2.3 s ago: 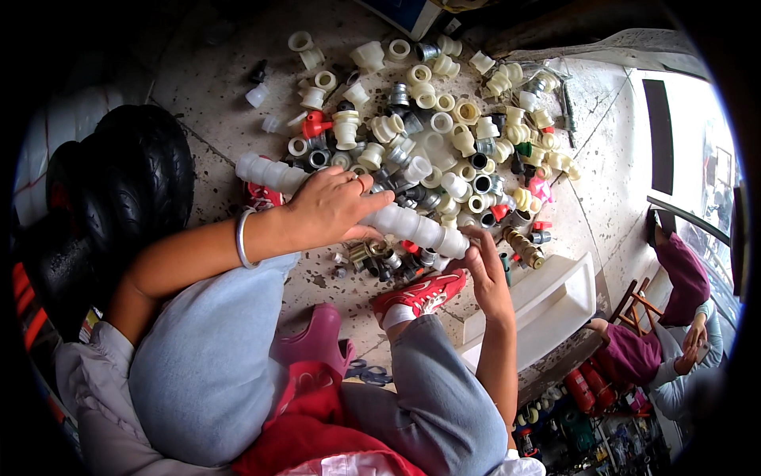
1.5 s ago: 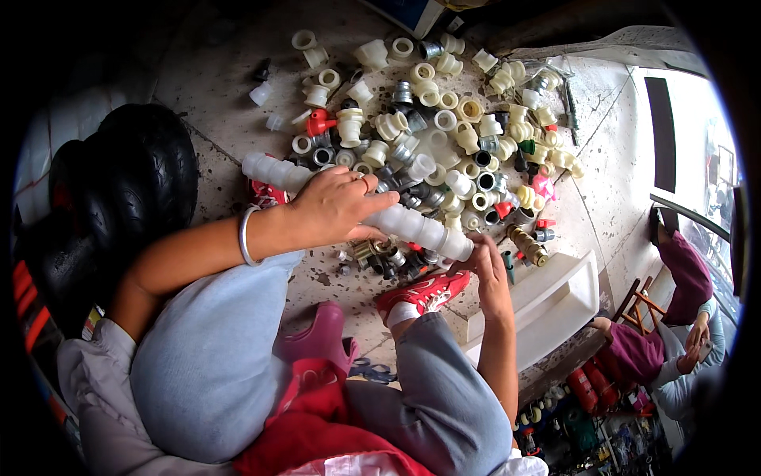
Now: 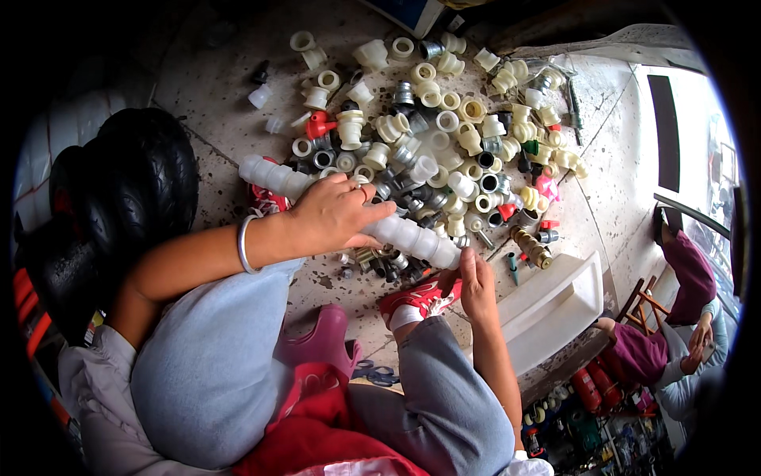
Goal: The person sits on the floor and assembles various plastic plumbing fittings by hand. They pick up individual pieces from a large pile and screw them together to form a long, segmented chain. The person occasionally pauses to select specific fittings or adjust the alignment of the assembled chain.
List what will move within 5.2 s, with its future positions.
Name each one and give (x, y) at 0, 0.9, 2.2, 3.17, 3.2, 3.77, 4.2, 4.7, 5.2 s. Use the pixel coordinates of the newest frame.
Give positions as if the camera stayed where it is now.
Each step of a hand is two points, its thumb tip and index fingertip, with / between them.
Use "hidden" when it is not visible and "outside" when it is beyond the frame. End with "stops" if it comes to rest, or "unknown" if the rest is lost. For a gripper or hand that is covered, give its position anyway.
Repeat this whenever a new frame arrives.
long chain of translucent white fittings: (351, 211) (346, 216) (352, 215) (337, 223) (340, 225) (351, 220) (362, 230) (352, 227) (355, 224)
translucent white threaded fitting: (534, 99) (534, 99) (534, 99) (534, 99) (541, 97) (497, 246) (475, 250) (458, 269) (466, 255)
left hand: (367, 244)/(389, 207) (364, 248)/(383, 209) (365, 246)/(385, 209) (364, 251)/(377, 209) (365, 254)/(380, 212) (371, 252)/(386, 208) (370, 257)/(385, 216) (360, 258)/(390, 222) (364, 254)/(386, 214)
right hand: (453, 255)/(447, 251) (442, 258)/(444, 255) (424, 268)/(448, 230) (517, 115)/(527, 102) (520, 106)/(530, 93) (486, 249)/(504, 228) (457, 267)/(468, 235) (461, 262)/(461, 243) (468, 256)/(481, 224)

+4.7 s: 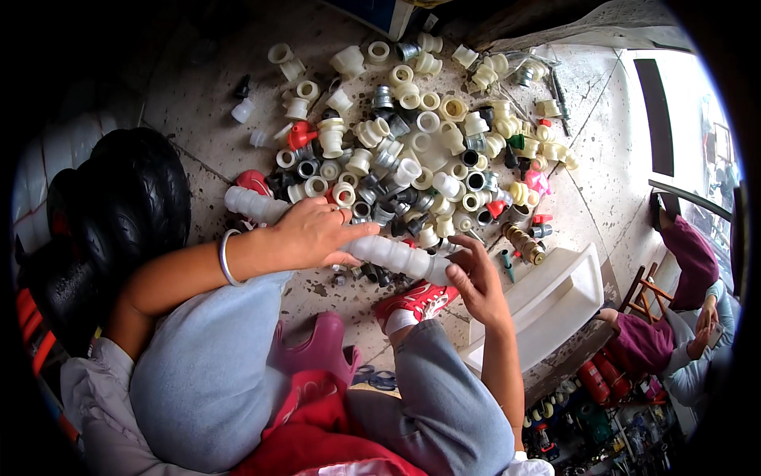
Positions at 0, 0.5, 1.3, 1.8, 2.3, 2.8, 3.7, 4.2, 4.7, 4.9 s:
long chain of translucent white fittings: (338, 234) (340, 231) (342, 232) (341, 231) (339, 233) (330, 238) (332, 214) (342, 230) (338, 247) (331, 235)
translucent white threaded fitting: (441, 271) (446, 257) (448, 259) (448, 258) (442, 264) (427, 277) (428, 273) hidden hidden hidden
left hand: (349, 265)/(375, 228) (352, 261)/(371, 220) (351, 259)/(373, 219) (351, 261)/(371, 219) (349, 262)/(369, 221) (346, 271)/(356, 231) (343, 249)/(365, 215) (344, 261)/(358, 228) (334, 272)/(345, 241) (330, 257)/(337, 226)
right hand: (449, 263)/(449, 244) (455, 257)/(467, 224) (452, 259)/(456, 234) (449, 261)/(450, 236) (439, 269)/(440, 245) (420, 281)/(422, 264) (417, 275)/(416, 266) (401, 287)/(419, 256) (392, 297)/(410, 265) (435, 259)/(454, 231)

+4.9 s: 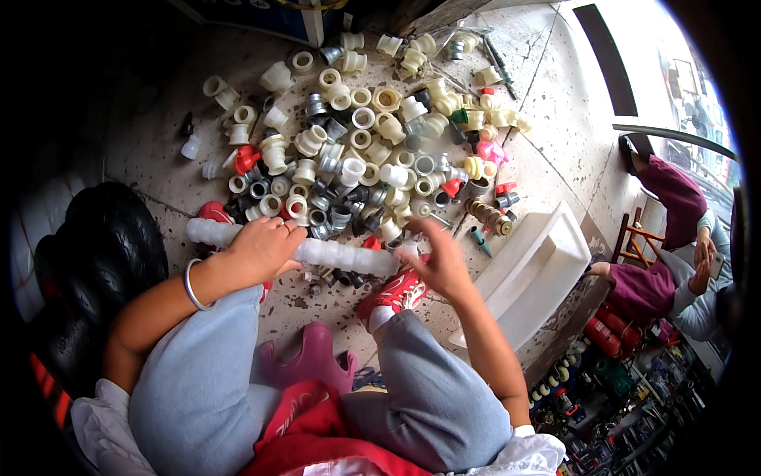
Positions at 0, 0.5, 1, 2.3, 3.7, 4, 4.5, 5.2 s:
long chain of translucent white fittings: (293, 248) (289, 272) (292, 269) (296, 252) (298, 250) (302, 253) (280, 271) (283, 244)
translucent white threaded fitting: hidden hidden (422, 215) (407, 264) (405, 264) (411, 270) (380, 299) (387, 285)
left hand: (297, 269)/(296, 238) (290, 296)/(294, 268) (299, 295)/(297, 263) (307, 273)/(298, 242) (304, 272)/(301, 237) (305, 273)/(304, 239) (290, 298)/(287, 267) (295, 271)/(299, 238)
right hand: (395, 251)/(410, 220) (436, 178)/(436, 156) (427, 227)/(426, 207) (416, 259)/(407, 246) (412, 263)/(406, 244) (407, 268)/(408, 240) (379, 301)/(373, 286) (380, 288)/(382, 273)

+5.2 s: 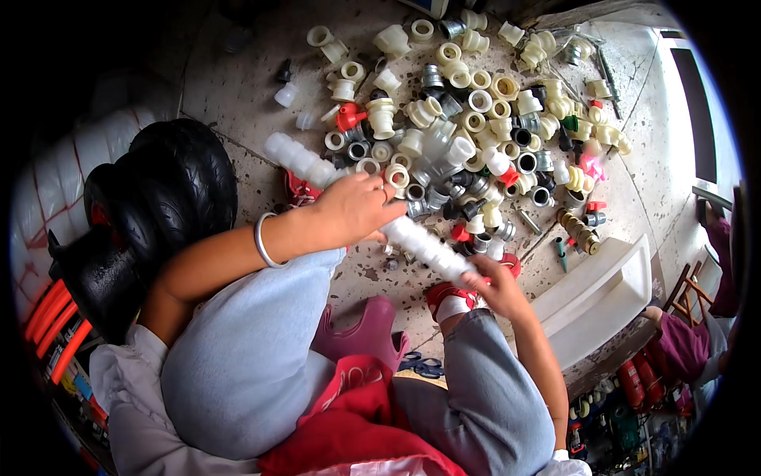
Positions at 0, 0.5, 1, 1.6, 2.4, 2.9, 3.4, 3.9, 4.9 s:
long chain of translucent white fittings: (372, 212) (357, 235) (360, 237) (357, 234) (354, 233) (353, 232) (359, 229) (356, 227) (351, 229)
left hand: (380, 242)/(392, 209) (359, 271)/(372, 238) (359, 271)/(371, 239) (360, 268)/(370, 238) (360, 271)/(372, 240) (360, 270)/(370, 239) (367, 268)/(377, 238) (365, 269)/(375, 240) (362, 268)/(370, 240)
right hand: (462, 278)/(465, 262) (495, 256)/(500, 244) (489, 245)/(491, 217) (488, 227)/(499, 189) (503, 227)/(499, 194) (484, 209)/(470, 176) (436, 176)/(429, 148) (443, 146)/(425, 118) (438, 162)/(432, 144)

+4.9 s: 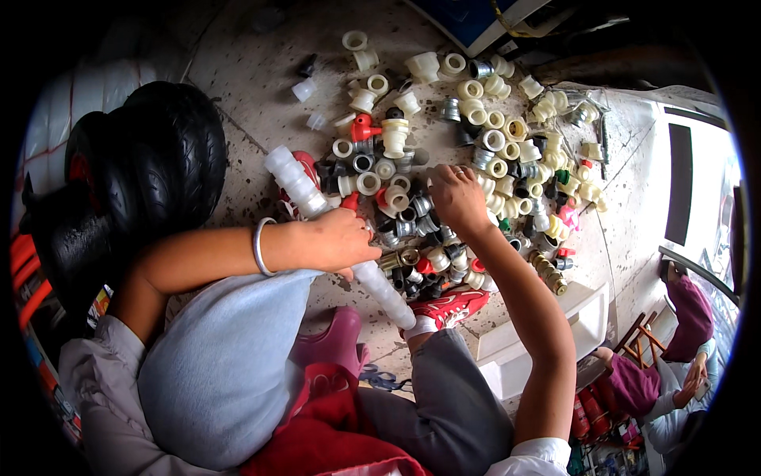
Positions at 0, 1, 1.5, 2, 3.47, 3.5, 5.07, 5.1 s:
long chain of translucent white fittings: (341, 239) (339, 236) (340, 230) (486, 267) (528, 347) stops
left hand: (346, 279)/(359, 253) (344, 278)/(357, 249) (353, 263)/(364, 229) (335, 187)/(333, 179) (328, 191)/(328, 179) (325, 190)/(325, 178) (318, 210)/(325, 196) (311, 214)/(320, 198)
right hand: (434, 190)/(431, 172) (395, 203)/(398, 182) (398, 291)/(400, 251) (473, 336)/(498, 315) (538, 320)/(561, 314) (544, 305)/(570, 295) (536, 326)/(546, 319) (546, 320)/(558, 311)

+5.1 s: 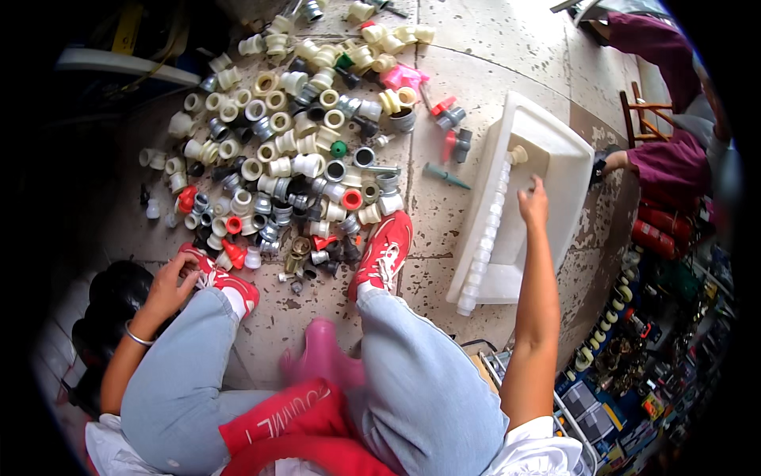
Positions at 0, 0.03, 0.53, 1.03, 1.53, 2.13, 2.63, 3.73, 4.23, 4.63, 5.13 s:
cream plastic fitting: (517, 156) (517, 156) (506, 157) (469, 163) (429, 171) (404, 187) stops
cream plastic fitting: (370, 214) (370, 214) (370, 214) (370, 214) (370, 214) (389, 218) (407, 221) (414, 191) (446, 192) stops
off-white threaded adapter: (319, 228) (319, 228) (319, 228) (319, 228) (319, 228) (319, 228) (319, 228) (319, 228) (322, 230) (317, 225) (340, 227)
gray valve with red handle: (458, 145) (458, 145) (458, 145) (469, 145) (440, 113) stops
left hand: (197, 273)/(195, 261) (191, 279)/(189, 265) (193, 390)/(185, 364) (324, 331)/(321, 317) (328, 288)/(322, 281) (388, 235)/(393, 225) (394, 210)/(401, 213) (368, 240)/(367, 238) (335, 234)/(323, 209) (309, 217)/(307, 209) (320, 206)/(354, 213)
right hand: (518, 196)/(523, 180) (522, 182)/(527, 164) (505, 156)/(519, 148) (457, 165)/(474, 159) (427, 165)/(437, 160) (428, 201)/(443, 174) (402, 232)/(408, 208) (407, 186)/(405, 166) (369, 187)/(369, 176) (342, 222)/(352, 194) (350, 246)/(353, 218)

